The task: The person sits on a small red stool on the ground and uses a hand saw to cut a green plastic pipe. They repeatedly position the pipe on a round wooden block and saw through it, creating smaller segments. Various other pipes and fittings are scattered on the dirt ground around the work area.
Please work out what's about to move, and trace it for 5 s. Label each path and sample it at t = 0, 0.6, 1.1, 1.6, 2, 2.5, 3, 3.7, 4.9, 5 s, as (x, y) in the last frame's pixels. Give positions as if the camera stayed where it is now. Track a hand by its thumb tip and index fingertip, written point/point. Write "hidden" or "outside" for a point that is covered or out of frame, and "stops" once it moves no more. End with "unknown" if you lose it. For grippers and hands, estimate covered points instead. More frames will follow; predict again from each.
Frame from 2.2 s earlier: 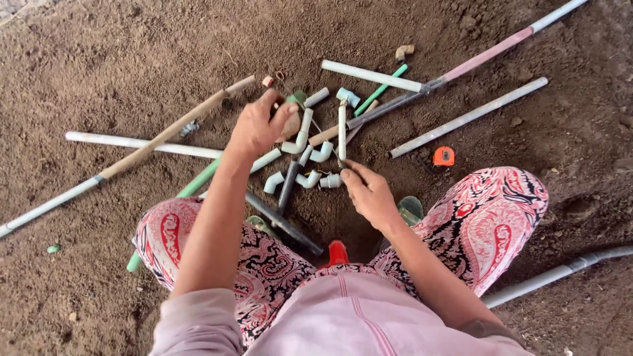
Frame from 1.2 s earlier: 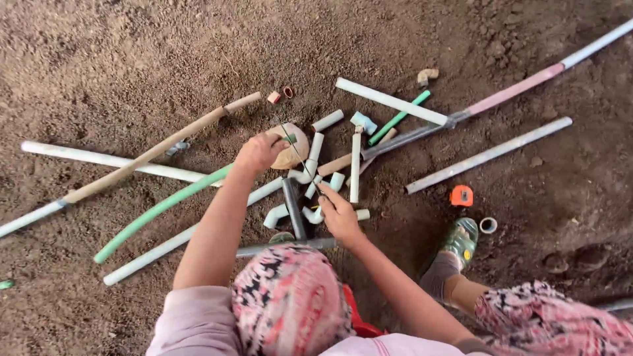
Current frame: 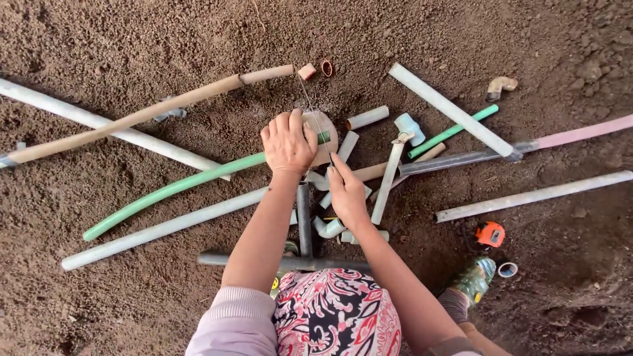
thin hand saw blade: (318, 127) (332, 164) (323, 140) (321, 134) (320, 131) (328, 152) (325, 146) (334, 172) (328, 152) (319, 124)
right hand: (333, 173)/(334, 157) (346, 211)/(346, 193) (340, 193)/(341, 175) (338, 189)/(340, 171) (335, 184)/(337, 164) (342, 198)/(342, 180) (340, 194)/(342, 176) (347, 220)/(347, 200) (341, 194)/(342, 178) (335, 175)/(337, 159)

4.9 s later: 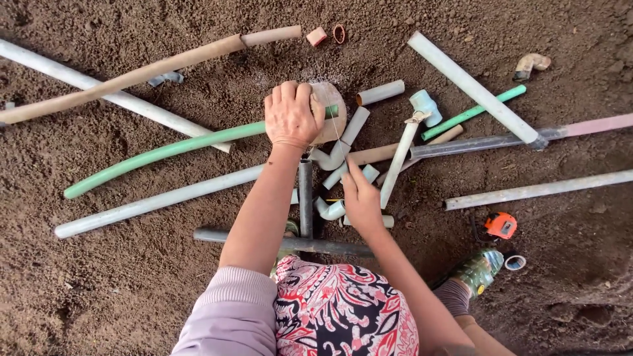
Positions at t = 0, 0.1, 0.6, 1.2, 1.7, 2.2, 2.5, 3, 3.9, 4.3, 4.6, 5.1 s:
thin hand saw blade: (335, 129) (327, 97) (332, 111) (329, 109) (335, 126) (344, 162) (327, 96) (347, 161) (332, 114) (346, 165) (331, 111) (336, 128)
right hand: (346, 176)/(349, 158) (341, 154)/(345, 137) (339, 170)/(345, 152) (345, 166)/(344, 148) (350, 182)/(352, 162) (357, 216)/(358, 196) (341, 146)/(344, 128) (362, 220)/(362, 200) (345, 171)/(349, 151) (360, 223)/(362, 203) (344, 167)/(348, 149) (350, 184)/(353, 163)

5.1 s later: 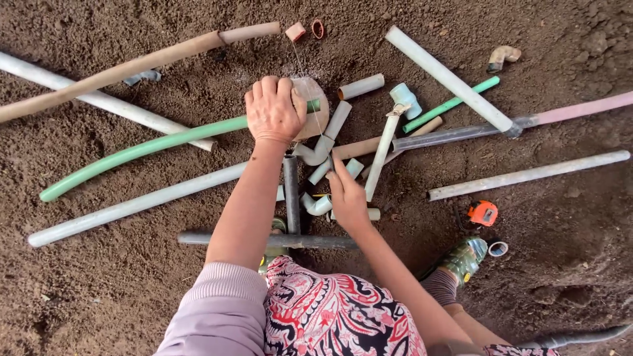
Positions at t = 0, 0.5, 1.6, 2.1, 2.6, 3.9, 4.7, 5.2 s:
thin hand saw blade: (318, 121) (327, 147) (327, 159) (309, 92) (329, 160) (330, 157) (312, 98) (328, 156)
right hand: (334, 176)/(337, 156) (339, 196)/(340, 176) (343, 211)/(345, 191) (320, 138)/(326, 122) (341, 213)/(344, 192) (344, 213)/(346, 193) (320, 145)/(328, 128) (342, 214)/(345, 193)

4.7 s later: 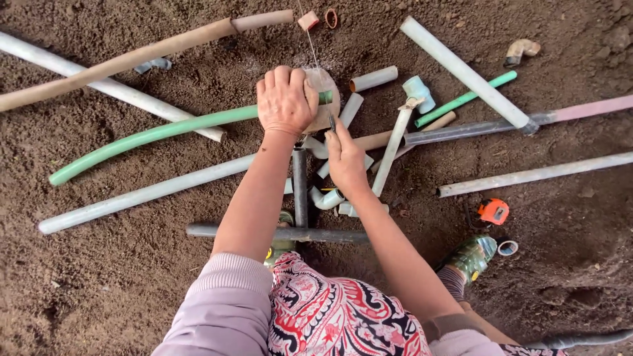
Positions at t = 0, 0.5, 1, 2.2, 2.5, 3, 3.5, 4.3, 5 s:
thin hand saw blade: (323, 89) (337, 150) (321, 82) (320, 81) (325, 95) (339, 162) (342, 156) (346, 163) (341, 154)
right hand: (330, 138)/(338, 121) (350, 208)/(353, 188) (328, 128)/(331, 109) (330, 133)/(334, 114) (335, 153)/(340, 133) (348, 216)/(352, 196) (354, 212)/(358, 194) (358, 223)/(361, 203) (351, 209)/(356, 188)

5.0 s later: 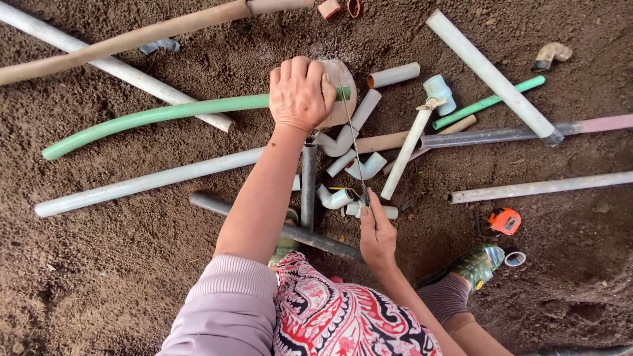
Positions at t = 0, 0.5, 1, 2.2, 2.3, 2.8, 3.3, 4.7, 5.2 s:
thin hand saw blade: (356, 153) (342, 83) (349, 129) (352, 158) (354, 160) (358, 154) (355, 161) (352, 141) (342, 80)
right hand: (363, 211)/(369, 190) (351, 142)/(357, 123) (353, 184)/(360, 162) (358, 211)/(361, 190) (361, 216)/(365, 195) (366, 212)/(372, 194) (362, 221)/(365, 199) (356, 191)/(363, 171) (345, 135)/(350, 116)

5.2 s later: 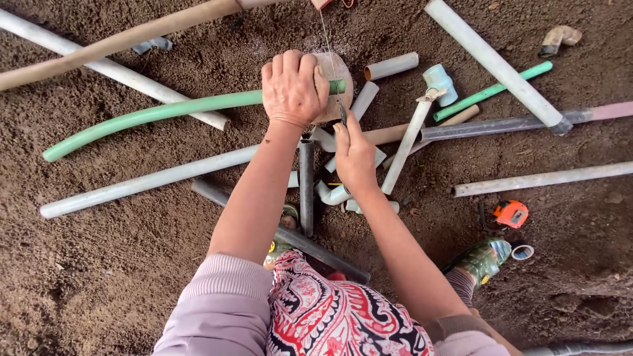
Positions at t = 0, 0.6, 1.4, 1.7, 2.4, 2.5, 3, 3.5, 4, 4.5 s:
thin hand saw blade: (334, 75) (346, 130) (349, 154) (342, 111) (348, 148) (349, 155) (332, 71) (349, 152) (334, 81) (347, 144)
right hand: (339, 131)/(345, 112) (353, 184)/(356, 162) (353, 206)/(358, 188) (349, 171)/(352, 153) (353, 203)/(357, 183) (356, 206)/(359, 187) (338, 126)/(341, 109) (354, 205)/(359, 186) (339, 136)/(343, 128) (350, 196)/(354, 177)

